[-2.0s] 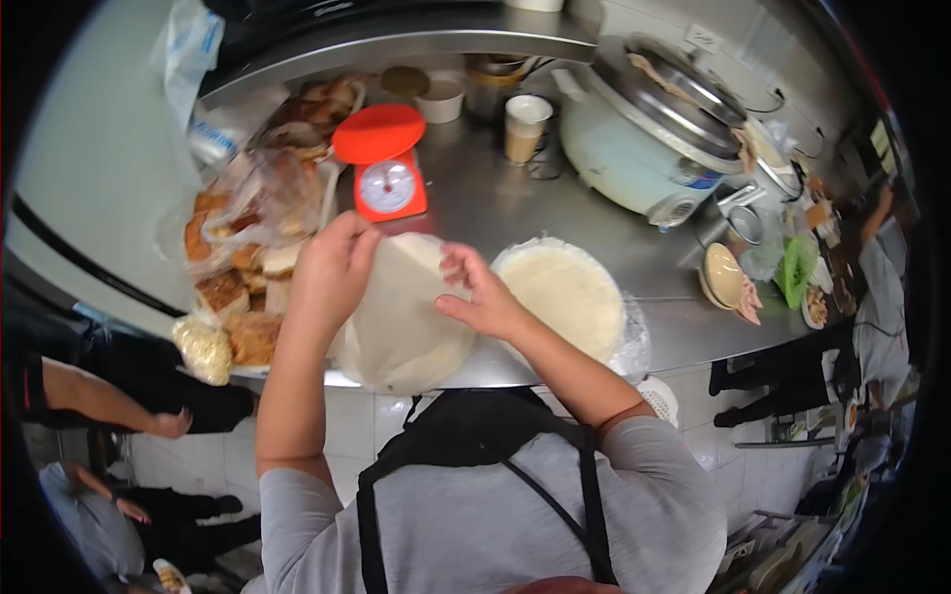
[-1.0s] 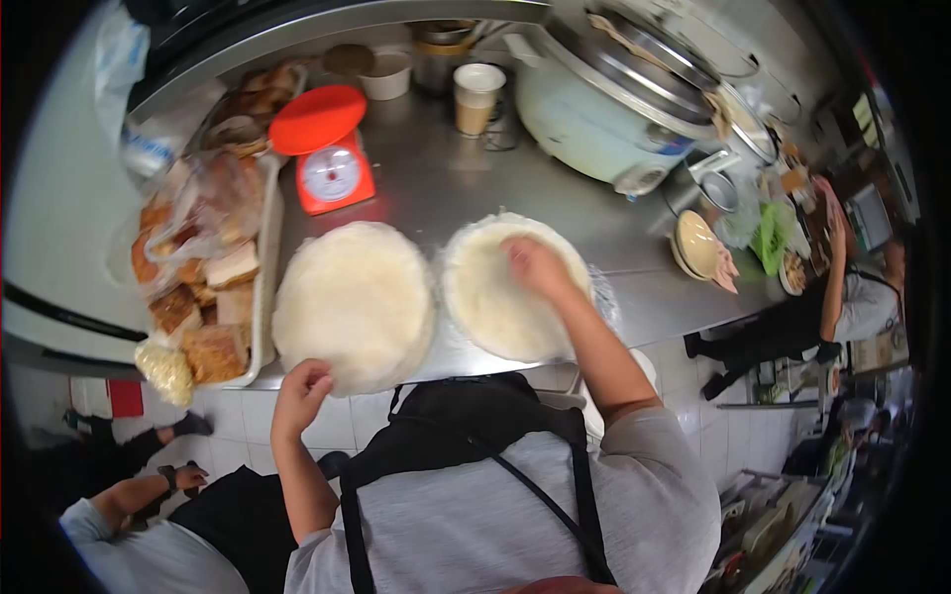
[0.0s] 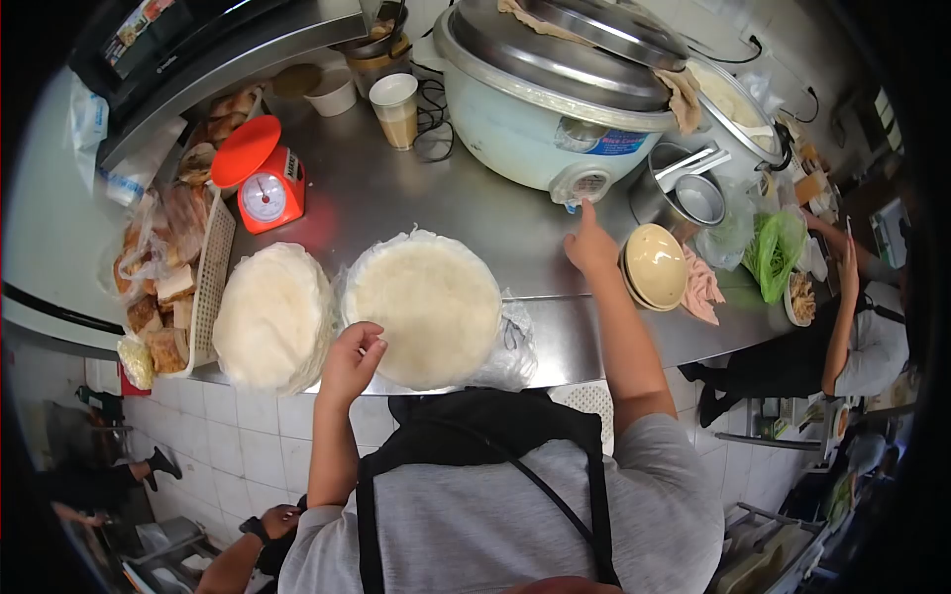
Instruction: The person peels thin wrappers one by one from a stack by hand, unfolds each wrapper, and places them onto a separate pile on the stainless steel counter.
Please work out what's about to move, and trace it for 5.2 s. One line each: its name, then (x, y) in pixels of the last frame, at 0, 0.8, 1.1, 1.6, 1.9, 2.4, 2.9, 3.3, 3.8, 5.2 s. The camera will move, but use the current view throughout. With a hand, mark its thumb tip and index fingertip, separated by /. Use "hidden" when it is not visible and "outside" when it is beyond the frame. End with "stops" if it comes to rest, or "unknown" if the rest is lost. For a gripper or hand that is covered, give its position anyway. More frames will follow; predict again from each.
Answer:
stack of thin round wrappers: (425, 313) (425, 313) (424, 312) (410, 307) (407, 307) (416, 298) (418, 295) (422, 295) (428, 296) (430, 296)
left hand: (382, 344)/(378, 334) (424, 340)/(419, 321) (390, 324)/(374, 304) (468, 336)/(465, 338) (456, 321)/(458, 326) (450, 342)/(446, 331) (445, 341)/(449, 345) (457, 337)/(458, 344) (467, 336)/(465, 342) (473, 327)/(471, 312)
right hand: (576, 237)/(590, 201) (488, 305)/(496, 285) (493, 293)/(496, 268) (473, 288)/(478, 264) (466, 307)/(468, 287) (477, 312)/(466, 302) (482, 306)/(478, 310) (462, 333)/(464, 335) (475, 341)/(476, 343) (487, 325)/(485, 323)

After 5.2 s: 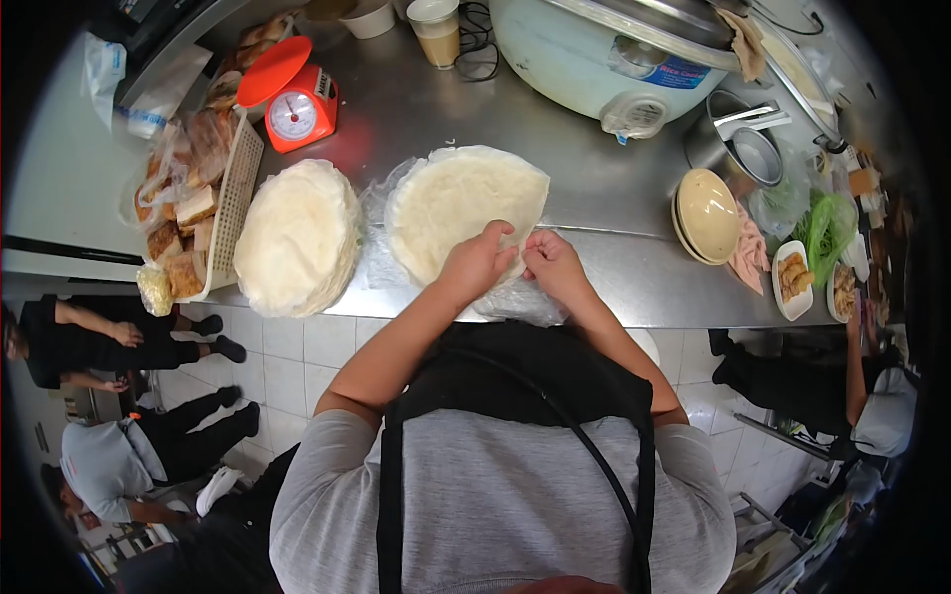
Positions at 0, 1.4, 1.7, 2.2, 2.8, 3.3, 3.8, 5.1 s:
thin round wrapper: (464, 211) (458, 205) (449, 210) (424, 223) (417, 233) (414, 244) (413, 243) (419, 229)
stack of thin round wrappers: (464, 214) (455, 207) (449, 210) (425, 219) stops
left hand: (508, 251)/(506, 235) (497, 230)/(488, 232) (476, 235)/(473, 241) (404, 263)/(409, 280) (374, 255)/(377, 256) (365, 240)/(364, 244) (366, 240)/(360, 239) (375, 212)/(364, 189)
right hand: (523, 250)/(522, 248) (509, 276)/(510, 267) (462, 286)/(462, 281) (408, 263)/(420, 260) (388, 232)/(396, 231) (413, 201)/(420, 204) (374, 227)/(377, 218) (383, 230)/(389, 217)

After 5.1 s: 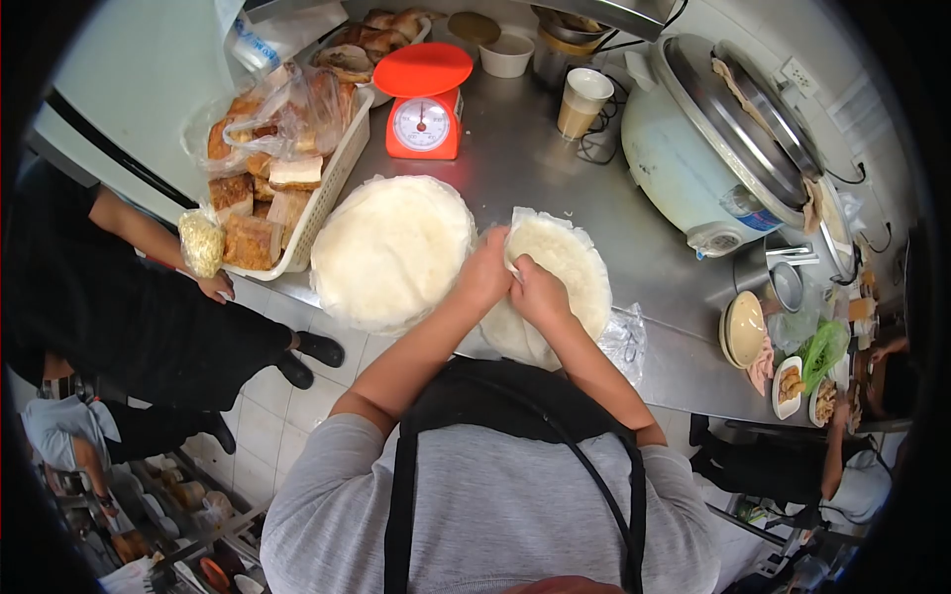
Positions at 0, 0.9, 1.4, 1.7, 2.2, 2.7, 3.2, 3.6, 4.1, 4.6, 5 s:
thin round wrapper: (547, 290) (528, 290) (520, 292) (522, 292) (523, 289) (527, 291) (565, 224) (543, 265) (562, 275) (569, 283) (567, 298)
stack of thin round wrappers: (554, 276) (539, 278) (535, 282) (537, 283) (531, 278) (538, 280) (574, 217) (546, 251) (563, 267) (575, 287) (564, 286)
left hand: (510, 260)/(503, 234) (500, 246)/(497, 244) (498, 241)/(494, 237) (504, 239)/(497, 237) (495, 239)/(484, 235) (520, 230)/(511, 232) (578, 172)/(573, 179) (572, 243)/(563, 248) (583, 306)/(576, 308) (575, 273)/(566, 286) (572, 305)/(561, 306)
right hand: (511, 279)/(519, 269) (547, 252)/(556, 250) (515, 238)/(518, 233) (523, 246)/(527, 234) (552, 244)/(555, 239) (542, 252)/(545, 243) (588, 182)/(589, 188) (587, 265)/(587, 273) (598, 297)/(599, 301) (608, 309)/(608, 314) (599, 282)/(602, 279)

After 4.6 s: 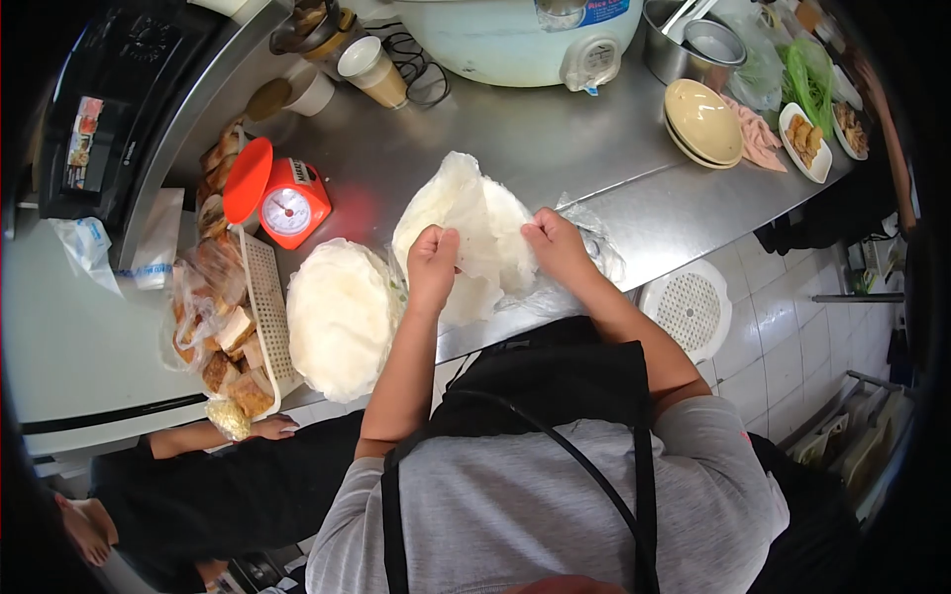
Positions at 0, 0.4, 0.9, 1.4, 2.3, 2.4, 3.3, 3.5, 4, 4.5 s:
thin round wrapper: (461, 242) (473, 255) (465, 255) (455, 278) (427, 263) (426, 266) (467, 276) (476, 270) (460, 273) (456, 273)
stack of thin round wrappers: (475, 238) (462, 247) (491, 246) (477, 282) (482, 229) (487, 235) (491, 264) (496, 255) (479, 256) (479, 260)
left hand: (456, 231)/(456, 250) (483, 257)/(473, 267) (437, 236)/(436, 243) (444, 210)/(440, 219) (356, 274)/(368, 282) (351, 279)/(363, 286) (433, 196)/(427, 195) (444, 190)/(438, 187) (414, 199)/(403, 203) (419, 205)/(404, 205)
right hand: (524, 230)/(531, 232) (490, 215)/(495, 208) (507, 204)/(513, 205) (487, 262)/(484, 252) (523, 157)/(526, 163) (527, 154)/(532, 161) (502, 217)/(511, 206) (490, 208)/(501, 169) (462, 200)/(478, 191) (458, 208)/(464, 196)

